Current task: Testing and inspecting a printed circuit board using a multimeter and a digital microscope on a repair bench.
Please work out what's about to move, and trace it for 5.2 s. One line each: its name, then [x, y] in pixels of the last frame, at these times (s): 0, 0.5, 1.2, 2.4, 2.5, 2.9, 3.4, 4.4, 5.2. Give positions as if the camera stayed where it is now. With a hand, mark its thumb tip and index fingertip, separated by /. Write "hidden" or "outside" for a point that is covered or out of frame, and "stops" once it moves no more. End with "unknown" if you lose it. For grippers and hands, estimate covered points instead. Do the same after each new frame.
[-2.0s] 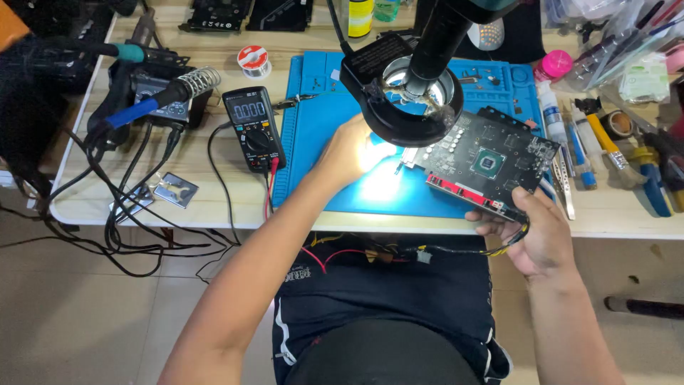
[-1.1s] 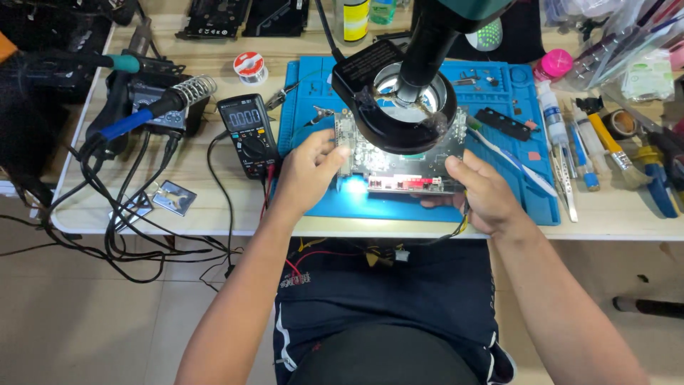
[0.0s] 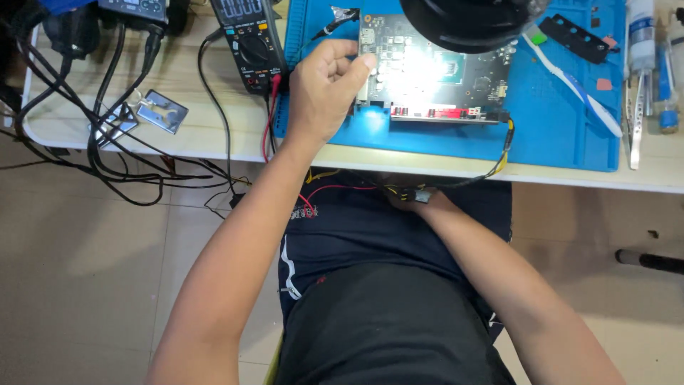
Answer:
graphics card circuit board: [436, 73] [438, 74] [439, 70] [436, 71] [437, 70] [436, 80] [438, 83] [443, 92] [444, 89]
red multimeter probe: hidden hidden [484, 225] [579, 203] [579, 150] [513, 109] [506, 115] [507, 126] [508, 125]
teal digital microscope with ring light: [465, 16] [465, 16] [465, 16] [465, 16] [465, 16] [465, 16] [465, 16] outside outside
left hand: [370, 60]/[363, 54] [373, 64]/[364, 51] [374, 63]/[366, 45] [369, 54]/[371, 42] [373, 52]/[369, 39] [371, 65]/[363, 52] [367, 77]/[355, 62] outside outside
right hand: [384, 192]/[392, 162] [397, 192]/[395, 174] [469, 233]/[475, 204] [580, 208]/[577, 189] [539, 159]/[562, 138] [473, 128]/[494, 104] [474, 136]/[486, 108] [480, 140]/[485, 119] [480, 140]/[486, 118]

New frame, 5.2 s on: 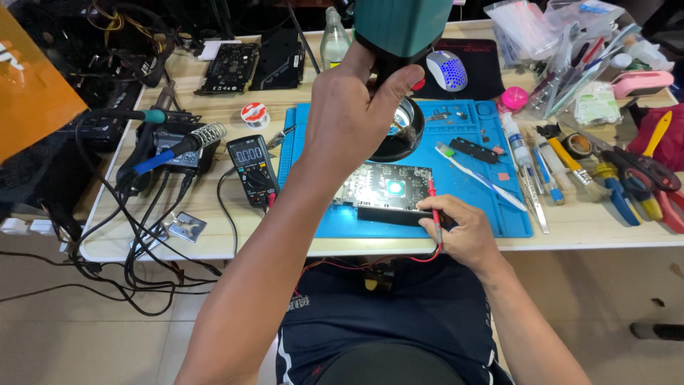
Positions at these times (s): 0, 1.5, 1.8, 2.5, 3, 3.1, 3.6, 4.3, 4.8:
teal digital microscope with ring light: [395, 62] [393, 101] [391, 90] [387, 65] stops
left hand: [417, 72]/[398, 41] [405, 71]/[396, 79] unknown
right hand: [420, 223]/[418, 208] [420, 222]/[419, 208] [420, 222]/[419, 208] [420, 222]/[419, 207] [419, 224]/[419, 206] [420, 223]/[419, 206] [422, 222]/[422, 208] [434, 215]/[433, 202] [431, 214]/[431, 201]

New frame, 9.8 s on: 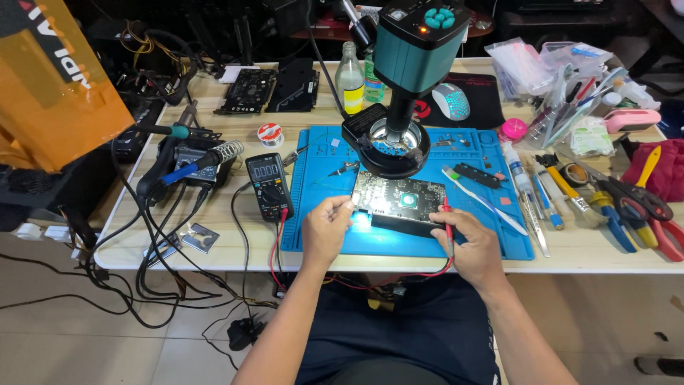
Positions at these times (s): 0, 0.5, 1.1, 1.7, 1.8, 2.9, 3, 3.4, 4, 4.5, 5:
black digital multimeter: [269, 187] [269, 187] [269, 187] [269, 187] [269, 187] [269, 187] [269, 187] [269, 187] [269, 187] [269, 186] [289, 177]
left hand: [352, 205]/[351, 200] [351, 205]/[350, 201] [351, 205]/[351, 202] [354, 207]/[353, 204] [355, 206]/[353, 203] [355, 204]/[354, 200] [355, 205]/[354, 201] [355, 204]/[354, 199] [357, 206]/[352, 198] [283, 206]/[243, 188] [307, 189]/[272, 170]
right hand: [431, 230]/[433, 219] [431, 230]/[432, 218] [436, 232]/[435, 217] [442, 232]/[439, 219] [442, 231]/[441, 219] [443, 227]/[442, 214] stops

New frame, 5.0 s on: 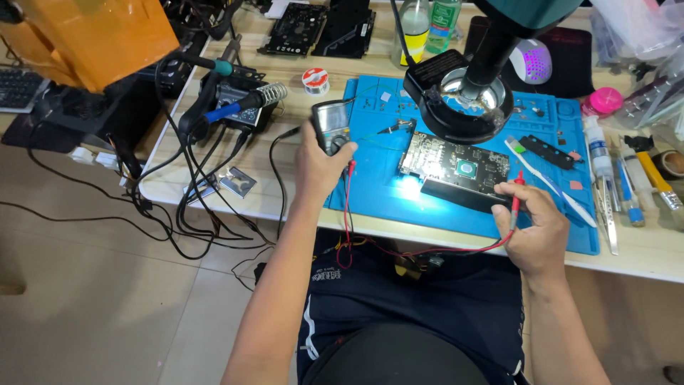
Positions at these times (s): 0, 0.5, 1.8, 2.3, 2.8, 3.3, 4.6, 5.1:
red multimeter probe: [516, 197] [516, 195] [489, 153] [486, 158] [484, 157] [480, 158] stops
left hand: [351, 145]/[315, 120] [337, 148]/[321, 126] [424, 191]/[407, 149] [425, 197]/[418, 165] [423, 193]/[413, 151] stops
right hand: [496, 208]/[500, 188] [495, 206]/[499, 186] [481, 152]/[471, 149] [466, 162]/[465, 153] [459, 159]/[458, 153] [460, 160]/[460, 155] [447, 169]/[453, 163] [448, 156]/[450, 151]

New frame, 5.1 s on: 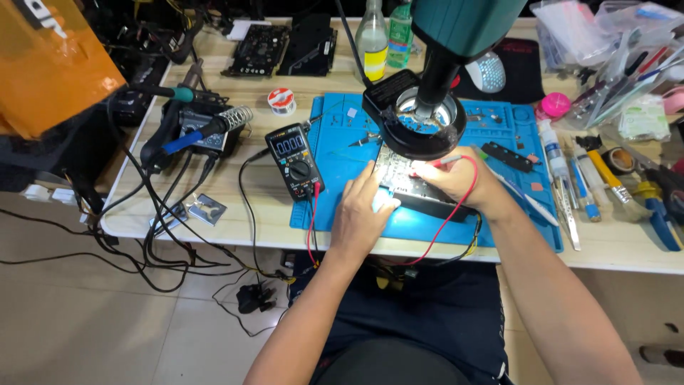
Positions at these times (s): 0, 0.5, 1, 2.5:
left hand: [393, 205]/[381, 167] [393, 204]/[382, 168] [394, 204]/[383, 169] [79, 250]/[101, 238]
right hand: [412, 166]/[414, 161] [413, 169]/[415, 162] [416, 171]/[418, 164] [422, 171]/[418, 175]

